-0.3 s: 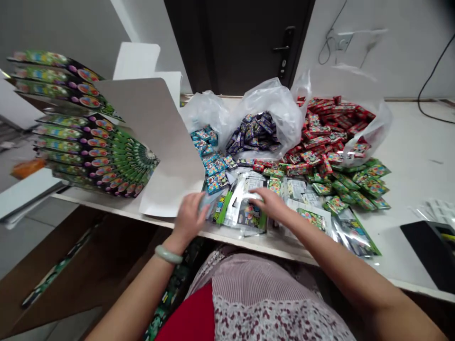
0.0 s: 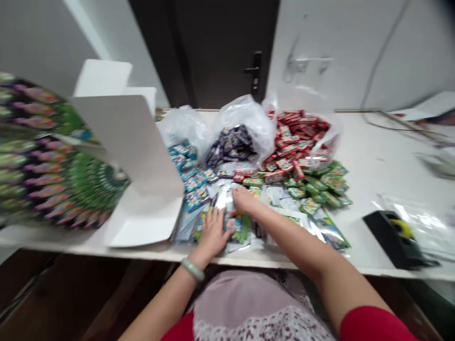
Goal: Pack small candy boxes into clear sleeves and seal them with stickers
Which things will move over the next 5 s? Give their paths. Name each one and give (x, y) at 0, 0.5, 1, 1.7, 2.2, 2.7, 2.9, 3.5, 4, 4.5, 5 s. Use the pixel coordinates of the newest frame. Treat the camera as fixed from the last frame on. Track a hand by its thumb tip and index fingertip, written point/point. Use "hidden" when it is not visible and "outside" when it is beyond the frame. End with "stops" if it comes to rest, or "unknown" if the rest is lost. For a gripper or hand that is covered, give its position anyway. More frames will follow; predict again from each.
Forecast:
clear sleeve with green and black printed card: (231, 216) (239, 192) (237, 222) (217, 225) (218, 233) (231, 237) (234, 235) (230, 246) (233, 255) (252, 240) (248, 240)
right hand: (228, 217)/(230, 193) (239, 178)/(243, 183) (240, 210)/(244, 210) (228, 228)/(227, 222) (231, 230)/(235, 229) (241, 237)/(248, 238) (245, 235)/(251, 237) (243, 236)/(249, 212) (251, 228)/(246, 224) (263, 217)/(265, 216) (261, 218)/(260, 217)

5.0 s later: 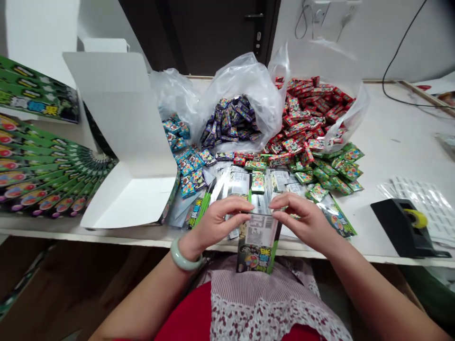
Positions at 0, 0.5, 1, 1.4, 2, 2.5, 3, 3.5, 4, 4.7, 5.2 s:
clear sleeve with green and black printed card: (257, 242) (254, 239) (259, 231) (259, 226) (261, 226) (254, 229) (254, 229) (224, 189) (223, 200) (220, 205) (220, 205)
small green candy box: hidden hidden hidden hidden hidden (254, 165) (254, 165) (251, 165) (260, 163) (248, 192) (241, 183)
small clear sticker: hidden hidden hidden (297, 190) (293, 188) (254, 197) hidden hidden hidden hidden hidden
left hand: (249, 217)/(255, 214) (246, 215)/(250, 211) (246, 207)/(252, 205) (245, 198)/(245, 197) (254, 201)/(253, 200) (254, 202)/(252, 201) (257, 207)/(255, 202) (195, 187)/(190, 184) (199, 204)/(194, 197) (239, 184)/(241, 184) (237, 194)/(233, 187)
right hand: (273, 216)/(272, 214) (270, 219)/(269, 217) (270, 210)/(266, 207) (300, 193)/(296, 191) (293, 190)/(294, 192) (256, 196)/(260, 199) (253, 203)/(255, 202) (250, 168)/(250, 164) (259, 155)/(257, 159) (248, 186)/(242, 188) (250, 193)/(251, 175)

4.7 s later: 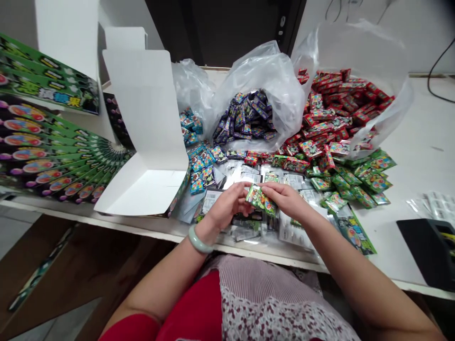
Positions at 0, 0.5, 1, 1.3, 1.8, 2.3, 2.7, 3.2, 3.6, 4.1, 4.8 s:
clear sleeve with green and black printed card: (229, 208) (229, 208) (229, 208) (239, 205) (237, 202) (239, 202) (236, 200) (233, 195) (229, 195) (235, 196) (231, 201)
small green candy box: (260, 199) (252, 187) (255, 191) (278, 183) (273, 195) hidden hidden hidden hidden hidden hidden
small red candy box: hidden hidden hidden hidden (268, 157) (268, 157) (268, 157) (268, 157) (273, 179) (271, 182) hidden
left hand: (250, 189)/(252, 187) (248, 198)/(244, 190) (253, 203)/(244, 194) (248, 223)/(249, 188) (237, 221)/(239, 186) (237, 220)/(239, 185) (238, 215)/(239, 183) (235, 211)/(233, 179) (232, 212)/(230, 179) (234, 214)/(235, 179) (234, 220)/(230, 183)
right hand: (260, 190)/(253, 192) (261, 198)/(263, 179) (255, 210)/(257, 185) (276, 201)/(279, 181) (277, 210)/(271, 189) (268, 216)/(263, 191) (288, 166)/(287, 158) (291, 168)/(288, 166) (284, 184)/(276, 174) (274, 197)/(268, 171) (257, 197)/(247, 184)

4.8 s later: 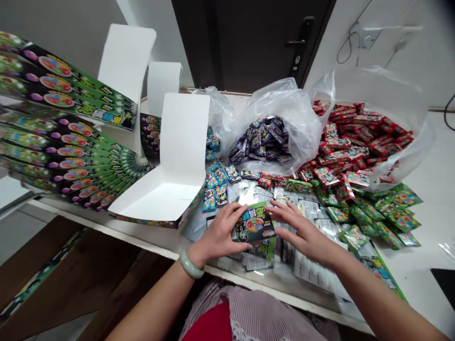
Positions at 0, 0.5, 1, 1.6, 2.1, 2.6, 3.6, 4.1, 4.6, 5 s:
clear sleeve with green and black printed card: (247, 224) (234, 219) (231, 220) (243, 222) (246, 223) (251, 230) (222, 236) (220, 232) (226, 227) (236, 228)
small purple candy box: (250, 175) (246, 172) (263, 182) (287, 202) (288, 213) (275, 226) hidden hidden hidden hidden
small blue candy box: hidden hidden hidden hidden hidden hidden (222, 175) (252, 185) (263, 203) (273, 224)
left hand: (249, 246)/(249, 205) (234, 241)/(230, 200) (233, 239)/(229, 202) (245, 239)/(245, 204) (246, 241)/(248, 205) (249, 256)/(249, 213) (223, 265)/(221, 216) (222, 252)/(218, 212) (227, 246)/(226, 211) (237, 248)/(238, 211)
right hand: (276, 224)/(266, 208) (248, 174)/(246, 175) (269, 176)/(260, 173) (290, 197)/(289, 189) (296, 228)/(286, 200) (283, 244)/(270, 214) (218, 177)/(219, 167) (258, 189)/(252, 187) (261, 214)/(261, 193) (279, 238)/(263, 213)

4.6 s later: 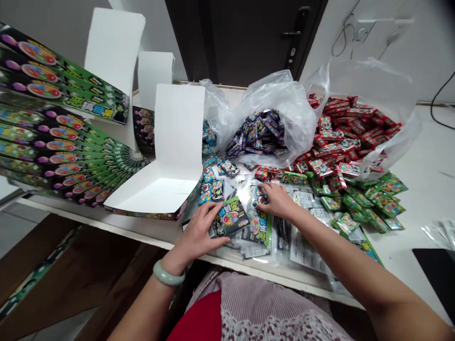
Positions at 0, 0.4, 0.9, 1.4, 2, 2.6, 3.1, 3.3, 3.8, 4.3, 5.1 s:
clear sleeve with green and black printed card: (224, 219) (235, 218) (250, 219) (263, 243) (260, 251) (258, 255) (258, 254) (258, 251) (265, 247) stops
small blue candy box: (259, 195) (270, 213) (272, 211) hidden hidden hidden hidden hidden hidden hidden hidden
left hand: (226, 236)/(224, 203) (236, 238)/(236, 202) (249, 239)/(245, 200) (255, 227)/(248, 200) (252, 216)/(253, 212) (257, 222)/(253, 224) (252, 232)/(253, 229) (251, 228)/(253, 223) (252, 220)/(252, 219) stops
right hand: (258, 205)/(257, 186) (275, 226)/(260, 203) (268, 233)/(264, 199) (281, 216)/(289, 202) (278, 224)/(279, 218) (268, 226)/(272, 231) (273, 235)/(270, 231) (275, 233)/(271, 231) (316, 220)/(315, 220) stops

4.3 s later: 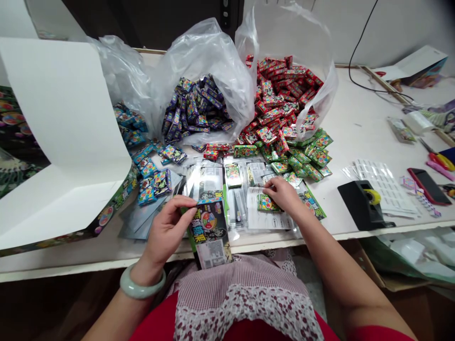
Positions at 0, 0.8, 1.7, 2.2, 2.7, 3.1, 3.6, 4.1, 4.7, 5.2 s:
clear sleeve with green and black printed card: (210, 234) (209, 233) (207, 234) (202, 240) (197, 239) (183, 249) (62, 212) (87, 209) (77, 207) (80, 201)
small clear sticker: hidden (263, 186) (258, 181) (203, 201) (203, 202) hidden hidden hidden hidden hidden
left hand: (193, 209)/(194, 207) (194, 209)/(195, 207) (199, 209)/(198, 205) (198, 209)/(200, 207) (204, 208)/(198, 207) (167, 245)/(173, 228) (66, 213)/(82, 201) (102, 219)/(111, 206) (99, 213)/(104, 198) (207, 213)/(197, 194)
right hand: (265, 190)/(265, 190) (265, 189)/(264, 190) (257, 182)/(260, 183) (205, 200)/(209, 201) (204, 202)/(208, 199) (202, 207)/(205, 210) (102, 251)/(81, 245) (118, 254)/(122, 254) (143, 244)/(124, 236) (202, 196)/(203, 173)

